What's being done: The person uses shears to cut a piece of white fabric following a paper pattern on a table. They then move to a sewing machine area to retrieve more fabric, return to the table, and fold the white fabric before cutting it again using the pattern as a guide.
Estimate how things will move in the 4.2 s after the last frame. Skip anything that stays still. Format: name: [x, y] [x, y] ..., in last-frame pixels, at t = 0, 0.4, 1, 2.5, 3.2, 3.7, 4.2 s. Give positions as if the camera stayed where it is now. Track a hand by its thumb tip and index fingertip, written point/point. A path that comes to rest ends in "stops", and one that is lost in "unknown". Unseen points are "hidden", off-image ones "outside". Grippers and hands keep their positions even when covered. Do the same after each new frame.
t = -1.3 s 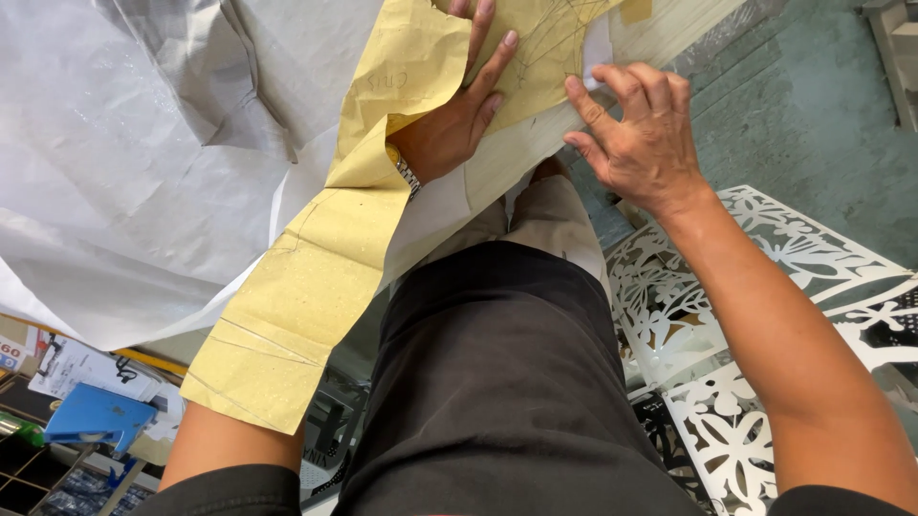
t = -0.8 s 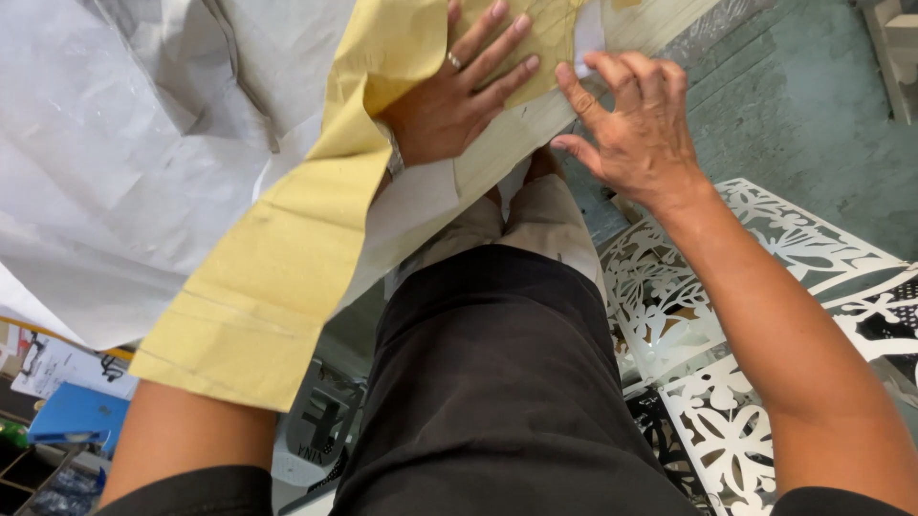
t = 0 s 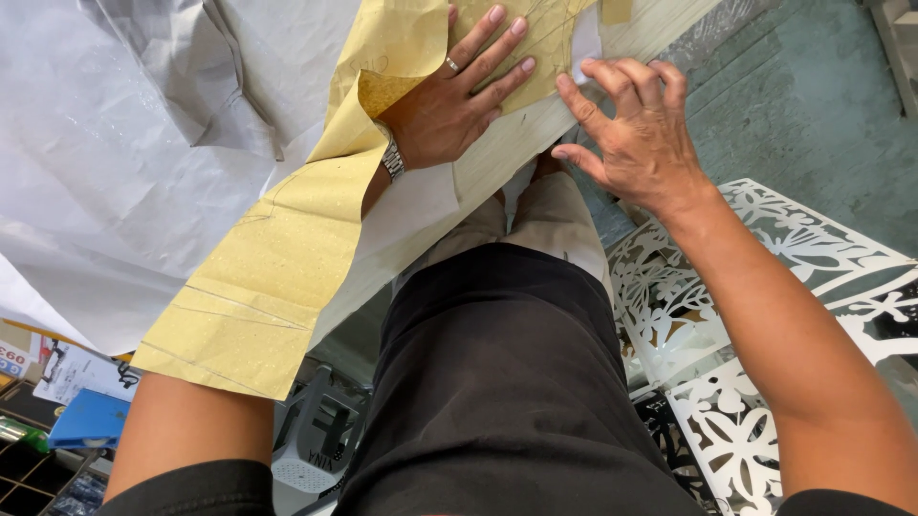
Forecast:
yellow paper pattern: [351, 132] [349, 113] [358, 103] [345, 86] [356, 62] [370, 53] [379, 55]
left hand: [508, 105]/[541, 63] [497, 88]/[546, 45] [502, 94]/[552, 37] [460, 67]/[496, 15] [459, 67]/[494, 13] [474, 111]/[493, 10] [481, 71]/[527, 15]
right hand: [551, 157]/[560, 83] [557, 135]/[564, 74] [589, 55]/[583, 20] [553, 62]/[588, 22] [551, 51]/outside [552, 84]/[578, 19] [564, 64]/[579, 0]

